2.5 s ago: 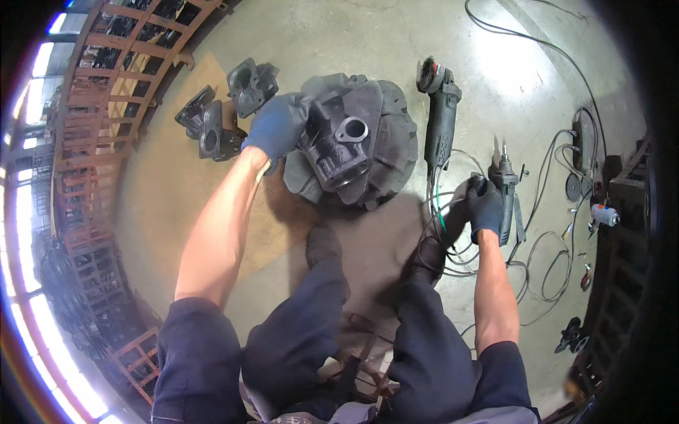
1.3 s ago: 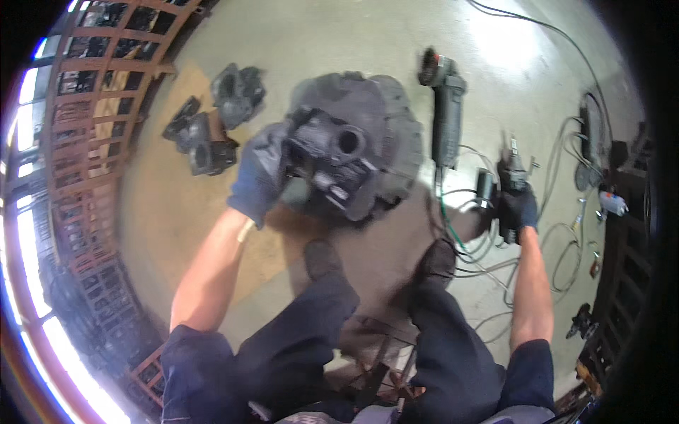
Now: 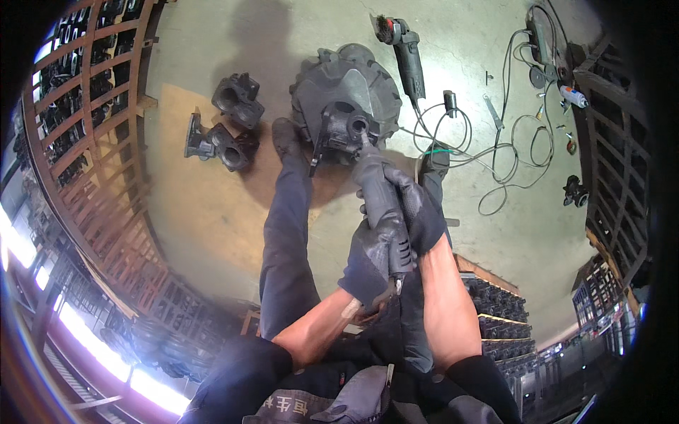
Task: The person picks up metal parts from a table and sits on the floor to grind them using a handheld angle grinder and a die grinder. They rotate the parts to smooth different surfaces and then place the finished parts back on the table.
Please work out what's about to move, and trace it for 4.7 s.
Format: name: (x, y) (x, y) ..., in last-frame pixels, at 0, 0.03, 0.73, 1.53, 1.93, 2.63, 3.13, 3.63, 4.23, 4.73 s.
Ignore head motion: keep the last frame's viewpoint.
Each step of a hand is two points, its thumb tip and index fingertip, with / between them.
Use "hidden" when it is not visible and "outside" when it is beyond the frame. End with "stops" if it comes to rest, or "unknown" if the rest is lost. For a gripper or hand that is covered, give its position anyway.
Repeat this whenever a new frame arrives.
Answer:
straight die grinder: (382, 201) (382, 200) (387, 181) (391, 173) (388, 173) (382, 169) (420, 202) (490, 121) (476, 88) (473, 90)
left hand: (393, 220)/(391, 216) (393, 218)/(391, 215) (399, 191)/(404, 193) (404, 179)/(412, 185) (402, 178)/(411, 185) (401, 179)/(402, 190) (439, 238)/(434, 224) (339, 134)/(326, 125) (327, 129)/(322, 116) (322, 116)/(327, 108)
right hand: (391, 171)/(367, 178) (390, 169)/(367, 176) (384, 150)/(370, 158) (387, 143)/(371, 155) (386, 145)/(366, 162) (382, 146)/(359, 157) (425, 178)/(396, 185) (485, 103)/(487, 101) (471, 79)/(479, 72) (457, 110)/(462, 103)

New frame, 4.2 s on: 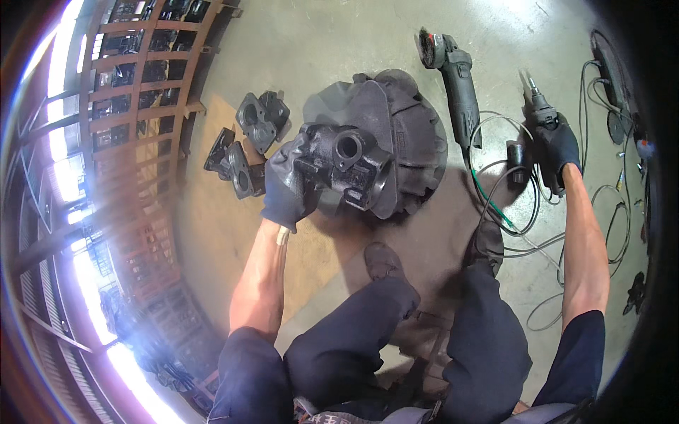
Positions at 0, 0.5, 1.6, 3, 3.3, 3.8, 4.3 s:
dark cast metal housing with bored holes: (342, 162) (336, 155) (369, 151) (377, 156) (375, 154) (363, 159) (364, 162)
cylindrical plug gauge with black handle: (516, 162) (516, 161) (546, 252) (340, 133) (314, 145) (312, 119) (316, 123)
left hand: (323, 157)/(322, 139) (314, 134)/(326, 128) (322, 124)/(335, 135) (322, 119)/(338, 134) (322, 120)/(339, 131) (314, 128)/(321, 125) (314, 126)/(322, 125)
right hand: (542, 126)/(551, 121) (524, 173)/(531, 166) (542, 247)/(566, 216) (347, 149)/(345, 115) (305, 153)/(315, 129) (290, 117)/(318, 130) (302, 109)/(328, 127)

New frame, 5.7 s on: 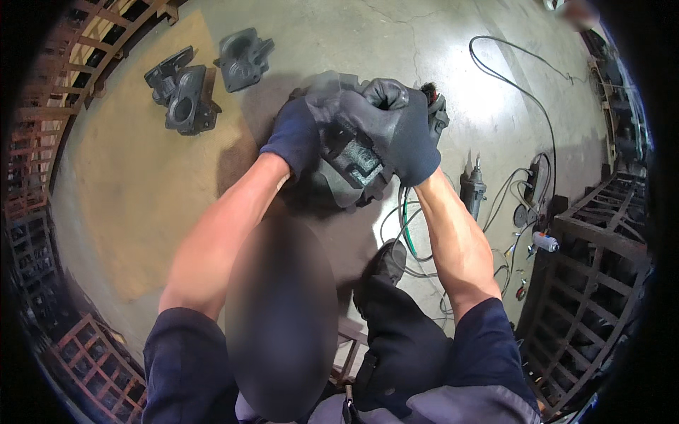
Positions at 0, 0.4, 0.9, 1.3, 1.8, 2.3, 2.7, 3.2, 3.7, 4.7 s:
dark cast metal housing with bored holes: (350, 152) (342, 162) (342, 168) (327, 169) (330, 171) (360, 177) (352, 169) (360, 165) (343, 161) (349, 155)
cylindrical plug gauge with black handle: (382, 103) (380, 126) (369, 126) (358, 123) (366, 133) (390, 128) (387, 132) (383, 135) (380, 139) (365, 150)
left hand: (333, 115)/(337, 110) (332, 107)/(326, 101) (331, 101)/(331, 105) (328, 107)/(319, 111) (329, 119)/(328, 114) (386, 123)/(386, 100) (387, 135)/(377, 125) (386, 109)/(367, 105) (357, 107)/(359, 107) (336, 112)/(319, 93)
right hand: (348, 100)/(357, 112) (350, 119)/(361, 110) (341, 126)/(345, 124) (344, 117)/(349, 119) (344, 142)/(349, 124) (355, 149)/(362, 119) (339, 148)/(352, 121) (352, 125)/(351, 114) (364, 163)/(372, 131) (354, 169)/(347, 179)

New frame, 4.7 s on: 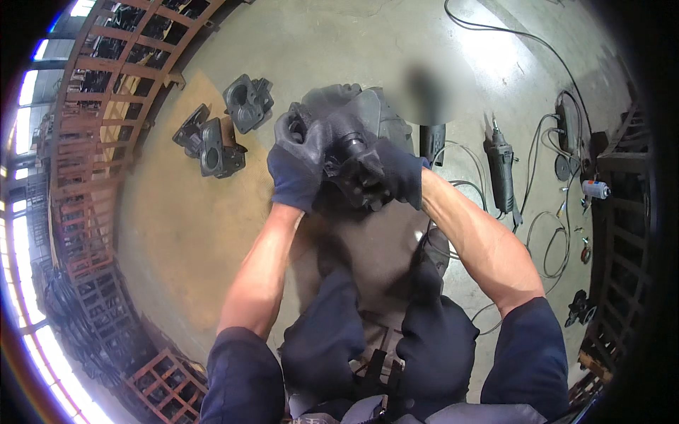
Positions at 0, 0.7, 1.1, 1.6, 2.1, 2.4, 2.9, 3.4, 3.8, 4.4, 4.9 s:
dark cast metal housing with bored holes: (342, 157) (319, 151) (331, 162) (332, 174) (343, 146) (347, 148) (345, 143) (335, 143) (321, 153) (334, 153) (336, 151)
cylindrical plug gauge with black handle: (356, 148) (337, 155) (367, 185) (368, 186) (378, 161) (383, 167) (381, 196) (464, 212) (452, 215) stops
left hand: (317, 125)/(299, 113) (302, 129)/(300, 119) (323, 167)/(281, 144) (297, 146)/(294, 153) (312, 98)/(310, 108) (322, 102)/(313, 107) (312, 103)/(306, 101) (324, 143)/(297, 119) (300, 135)/(290, 123) (319, 115)/(322, 122) (317, 113)/(320, 120)
right hand: (349, 168)/(347, 179) (338, 181)/(337, 177) (355, 204)/(357, 201) (361, 200)/(358, 194) (379, 176)/(385, 173) (377, 185)/(376, 189) (371, 217)/(371, 222) (455, 217)/(462, 220) (485, 202)/(496, 196) (495, 179)/(507, 177) (491, 179)/(499, 182)

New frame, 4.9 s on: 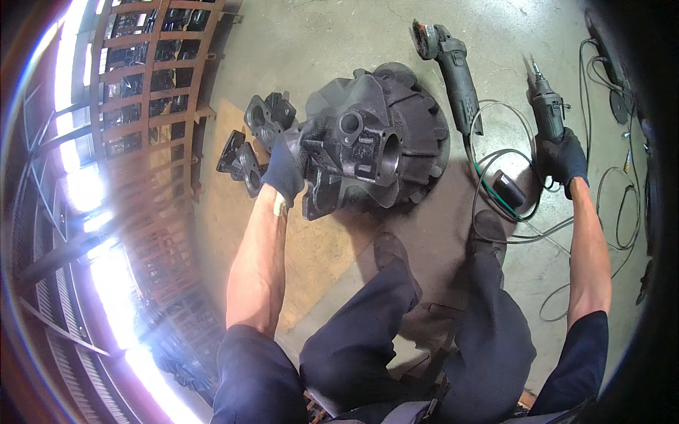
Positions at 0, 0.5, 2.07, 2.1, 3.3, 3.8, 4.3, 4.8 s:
straight die grinder: (550, 122) (584, 158) (228, 171) (231, 167) (295, 137) (297, 120) (311, 132) (302, 118)
left hand: (318, 121)/(328, 125) (303, 116)/(293, 93) (288, 324)/(315, 323) (291, 314)/(317, 320) (346, 187)/(366, 245) (364, 177)/(387, 250) (360, 159)/(363, 240) (346, 158)/(361, 238)
right hand: (545, 138)/(557, 140) (589, 176)/(585, 173) (353, 174)/(331, 194) (356, 171)/(334, 193) (385, 182)/(374, 173) (384, 165)/(370, 156) (391, 184)/(381, 164) (386, 160)/(374, 147)

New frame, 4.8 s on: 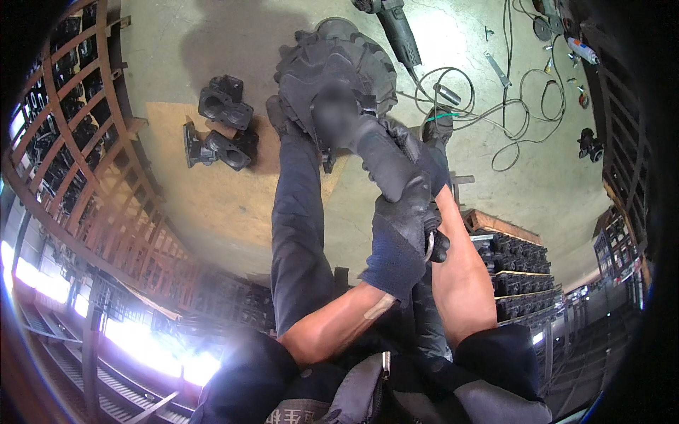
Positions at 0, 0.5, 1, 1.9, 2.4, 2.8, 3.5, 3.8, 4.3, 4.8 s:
dark cast metal housing with bored holes: (337, 117) (337, 117) (337, 117) (340, 122) (340, 123) (340, 124) (339, 117) (346, 113) (350, 117) (355, 120)
straight die grinder: (388, 165) (382, 164) (429, 203) (478, 52) (471, 41) (474, 47) (478, 51) stops
cylindrical plug gauge with black handle: (448, 94) (448, 94) (448, 94) (448, 94) (448, 94) (448, 94) (444, 96) (462, 94) (382, 108) (346, 124)
left hand: (418, 180)/(429, 203) (404, 174)/(417, 208) (462, 245)/(459, 238) (307, 111)/(306, 103) (307, 115)/(303, 105) (309, 116)/(301, 104) (313, 110)/(308, 94) (310, 107)/(307, 96) (316, 106)/(314, 92) (315, 104)/(312, 94)
right hand: (388, 135)/(372, 124) (378, 128)/(360, 121) (448, 162)/(417, 165) (471, 47)/(481, 32) (465, 34)/(471, 27) (469, 39)/(472, 31) (441, 90)/(446, 84) (456, 97)/(461, 93) (389, 112)/(389, 83) (349, 123)/(348, 101)

